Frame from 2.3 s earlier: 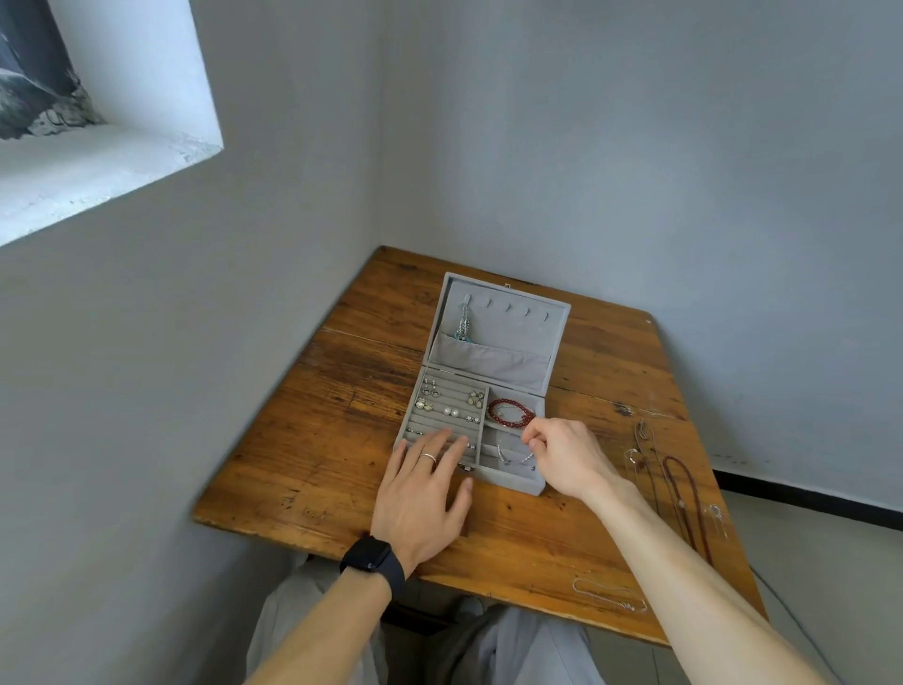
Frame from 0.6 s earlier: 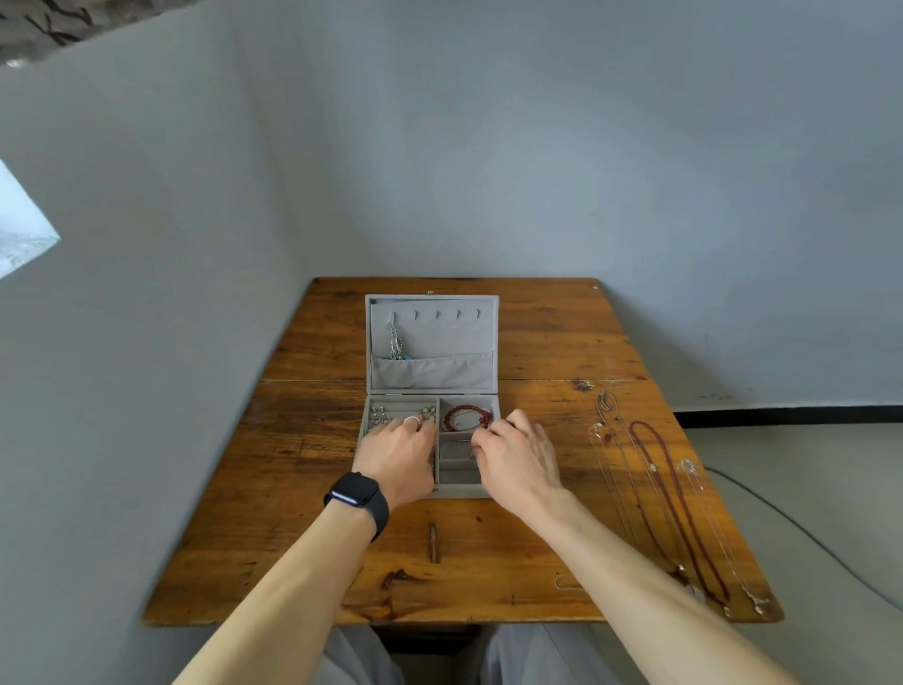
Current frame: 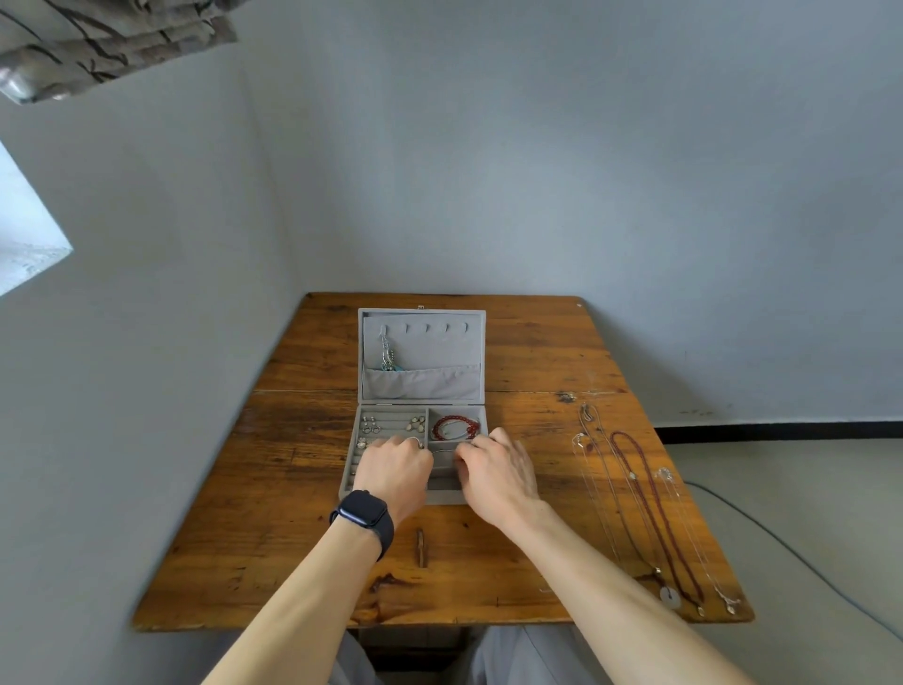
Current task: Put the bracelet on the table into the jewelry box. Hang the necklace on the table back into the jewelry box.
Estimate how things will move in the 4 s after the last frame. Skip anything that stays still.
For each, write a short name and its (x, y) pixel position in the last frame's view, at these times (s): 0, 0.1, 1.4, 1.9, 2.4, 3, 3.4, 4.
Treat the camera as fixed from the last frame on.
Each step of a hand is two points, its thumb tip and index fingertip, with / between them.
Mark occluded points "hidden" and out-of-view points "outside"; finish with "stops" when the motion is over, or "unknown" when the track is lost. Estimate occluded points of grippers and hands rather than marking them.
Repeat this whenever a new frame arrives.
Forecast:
silver chain necklace: (594, 494) (594, 494) (594, 494) (594, 494) (594, 494) (608, 478) (603, 492) (602, 446)
left hand: (411, 468)/(413, 462) (405, 464)/(411, 460) (490, 485)/(492, 488) (556, 539)/(561, 518) (608, 539)/(614, 516) (615, 517)/(614, 510) (626, 511)/(611, 506) (592, 432)/(591, 437)
right hand: (463, 462)/(459, 449) (462, 460)/(464, 452) (565, 507)/(561, 485) (638, 581)/(623, 563) (647, 555)/(641, 537) (655, 548)/(656, 536) (647, 536)/(641, 516) (637, 461)/(626, 457)

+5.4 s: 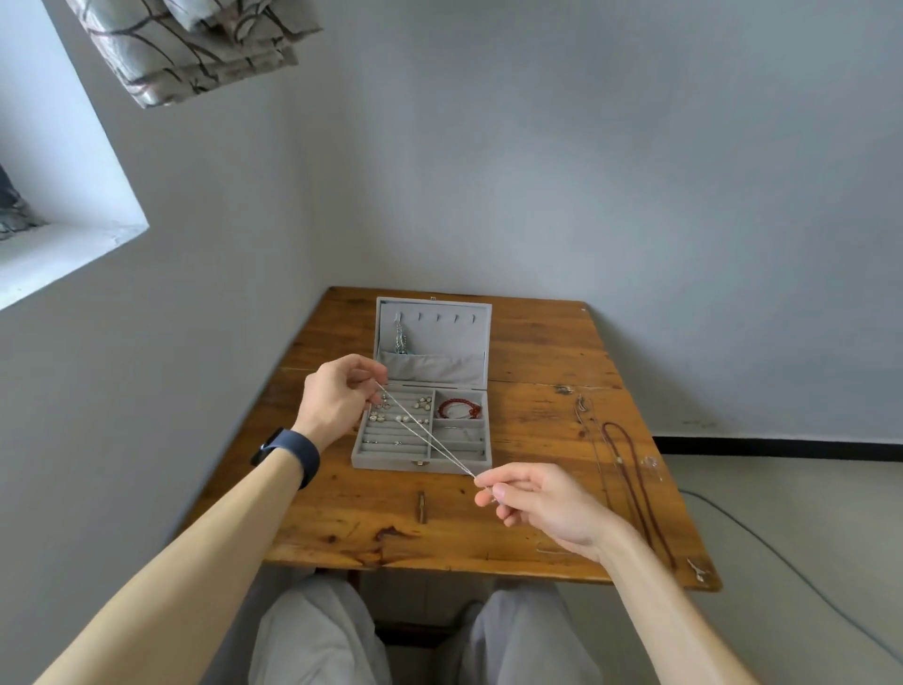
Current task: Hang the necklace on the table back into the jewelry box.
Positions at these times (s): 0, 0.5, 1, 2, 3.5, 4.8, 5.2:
silver chain necklace: (426, 434) (429, 421) (432, 428) (408, 293) (418, 327) (414, 334) (414, 334)
left hand: (366, 382)/(381, 375) (378, 359)/(380, 356) (394, 351)/(392, 356) (403, 232)/(401, 236) (407, 318)/(405, 321) (433, 368)/(437, 334) (515, 506)/(517, 461)
right hand: (497, 493)/(478, 483) (501, 508)/(477, 483) (483, 483)/(473, 470) (440, 343)/(436, 341) (426, 317)/(430, 318) (478, 393)/(474, 373) (574, 556)/(567, 536)

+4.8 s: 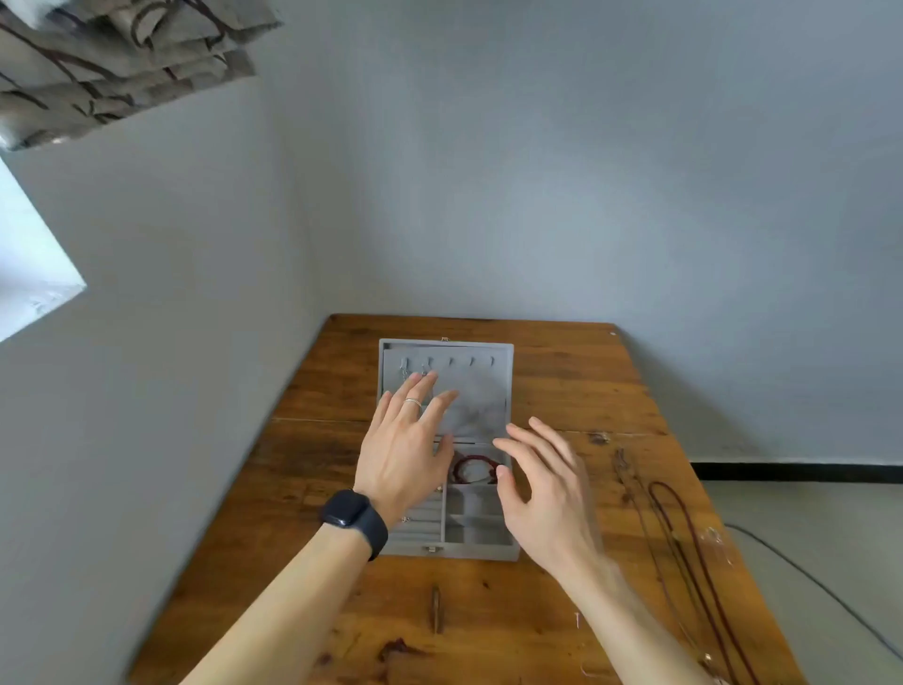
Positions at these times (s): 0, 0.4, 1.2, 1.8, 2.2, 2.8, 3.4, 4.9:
brown cord necklace with round pendant: (653, 544) (653, 544) (640, 527) (643, 485) (628, 517) (456, 474) (414, 377) (442, 355)
left hand: (448, 433)/(452, 390) (557, 622)/(556, 558) (554, 644)/(541, 578) (612, 590)/(606, 597) (652, 467)/(679, 477) (367, 418)/(382, 431) (329, 309)/(340, 322) (439, 291)/(438, 303)
right hand: (504, 468)/(498, 441) outside/(628, 669) (710, 683)/(725, 684) (709, 575)/(701, 562) (740, 639)/(737, 625) (570, 593)/(568, 592) (464, 384)/(466, 378) (468, 381)/(475, 404)

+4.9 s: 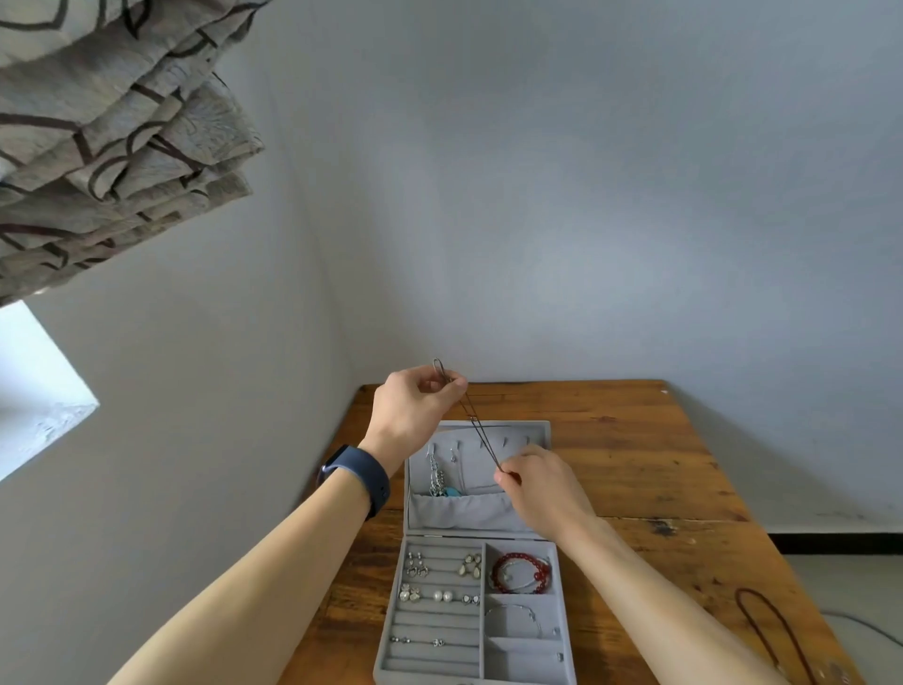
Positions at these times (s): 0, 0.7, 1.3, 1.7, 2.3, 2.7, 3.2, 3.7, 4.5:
brown cord necklace with round pendant: (476, 424) (480, 462) (479, 456) (480, 457) (482, 449) (482, 454) (478, 465) stops
left hand: (460, 375)/(460, 387) (478, 431)/(474, 442) (489, 442)/(485, 446) (485, 444)/(481, 448) (466, 438)/(463, 451) (460, 429)/(453, 446) (470, 436)/(458, 410) (481, 452)/(460, 407) outside/(595, 654)
right hand: (501, 467)/(510, 494) (484, 492)/(510, 512) (483, 460)/(481, 460) (502, 449)/(500, 453) (496, 432)/(498, 434) (494, 431)/(497, 435) (492, 452)/(497, 449) (509, 481)/(507, 470) outside

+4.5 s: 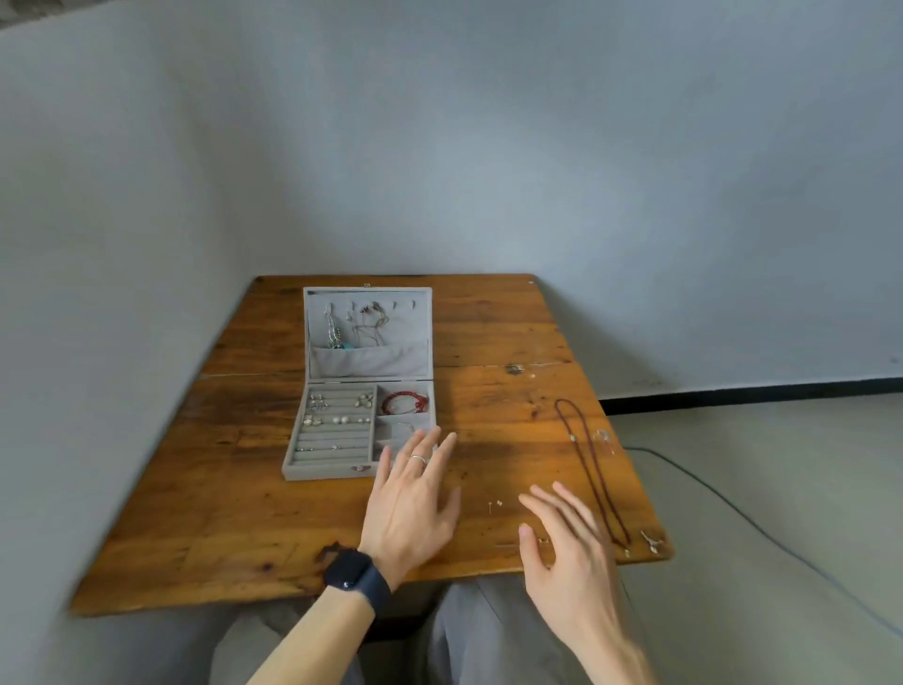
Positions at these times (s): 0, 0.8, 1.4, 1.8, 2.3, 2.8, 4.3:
red beaded necklace: (591, 468) (591, 468) (581, 475) (579, 511) (548, 504) (443, 381) (397, 339)
left hand: (459, 483)/(451, 427) (476, 515)/(470, 469) (542, 513)/(535, 526) (611, 521)/(613, 524) (552, 415)/(551, 420) (381, 284)/(389, 306) (397, 277)/(395, 281)
right hand: (526, 530)/(521, 503) (586, 574)/(599, 546) (624, 570)/(619, 558) (652, 627)/(641, 619) (667, 647)/(668, 621) (527, 456)/(525, 451) (401, 298)/(402, 296)

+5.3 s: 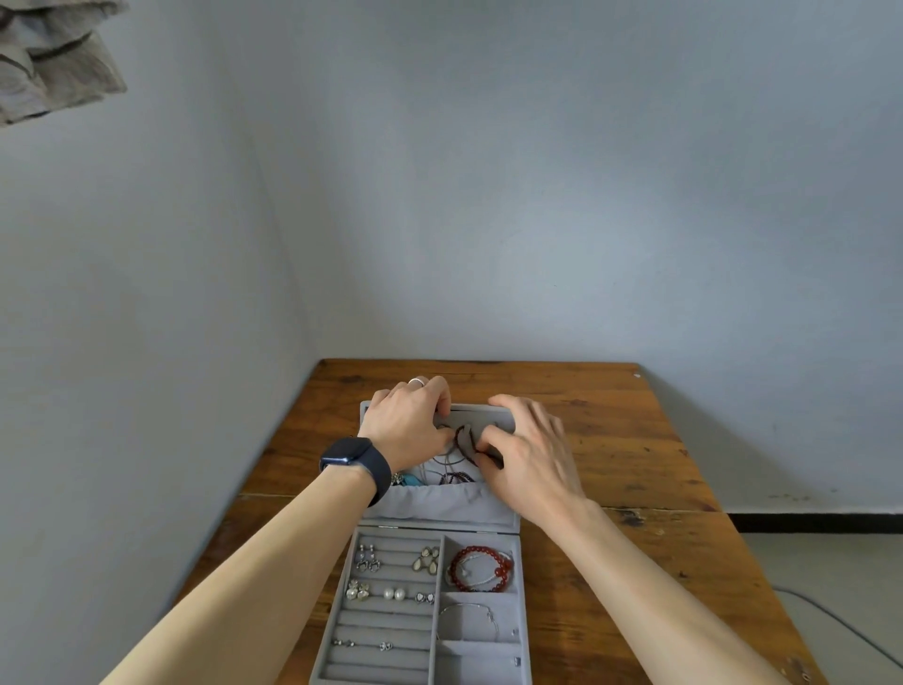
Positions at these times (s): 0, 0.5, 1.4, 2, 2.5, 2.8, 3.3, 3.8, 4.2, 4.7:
silver necklace with fishtail pendant: outside outside outside outside outside outside outside outside outside (730, 637)
left hand: (446, 425)/(443, 409) (459, 427)/(452, 391) (391, 427)/(383, 383) (404, 470)/(390, 408) outside outside outside outside outside (694, 602)/(697, 621)
right hand: (483, 461)/(488, 452) (501, 471)/(489, 454) (512, 532)/(528, 486) (578, 613)/(575, 563) outside outside outside outside outside outside

